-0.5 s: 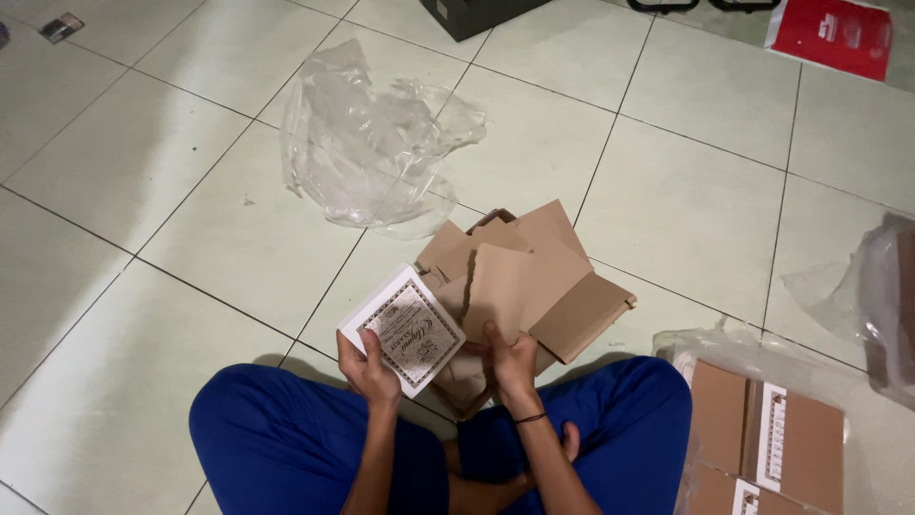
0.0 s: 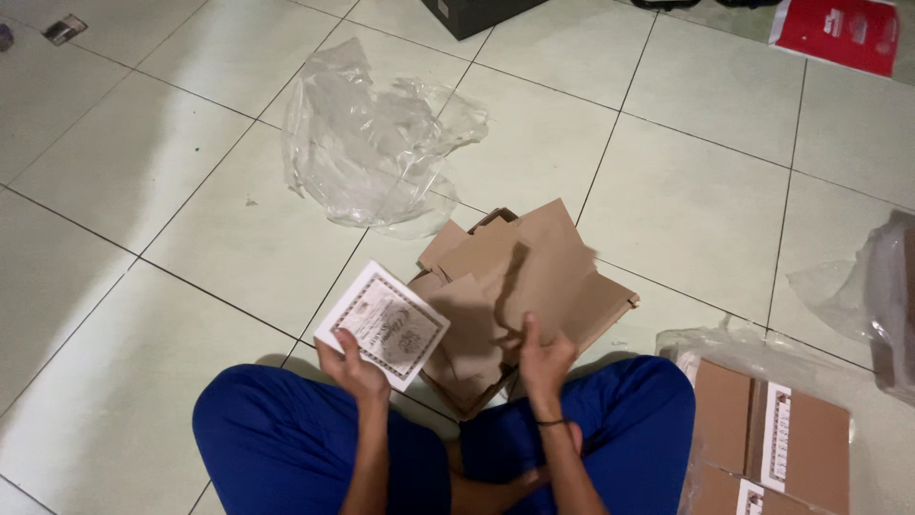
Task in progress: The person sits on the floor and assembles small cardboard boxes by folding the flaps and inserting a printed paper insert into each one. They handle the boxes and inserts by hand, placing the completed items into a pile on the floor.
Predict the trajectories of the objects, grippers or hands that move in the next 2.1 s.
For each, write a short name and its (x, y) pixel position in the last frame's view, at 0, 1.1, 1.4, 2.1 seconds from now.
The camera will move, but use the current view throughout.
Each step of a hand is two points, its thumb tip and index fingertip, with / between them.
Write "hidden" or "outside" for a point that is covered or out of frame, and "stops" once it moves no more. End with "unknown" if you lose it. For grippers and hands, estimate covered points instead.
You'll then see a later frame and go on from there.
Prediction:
white printed paper insert: (383, 325) (409, 335) (420, 337) (394, 328)
small brown cardboard sheet: (543, 292) (503, 286) stops
left hand: (339, 338)/(334, 326) (366, 331)/(374, 321) (383, 330)/(392, 324) (354, 328)/(361, 333)
right hand: (528, 328)/(523, 348) (476, 350)/(474, 349) (488, 340)/(487, 337) (484, 351)/(487, 363)

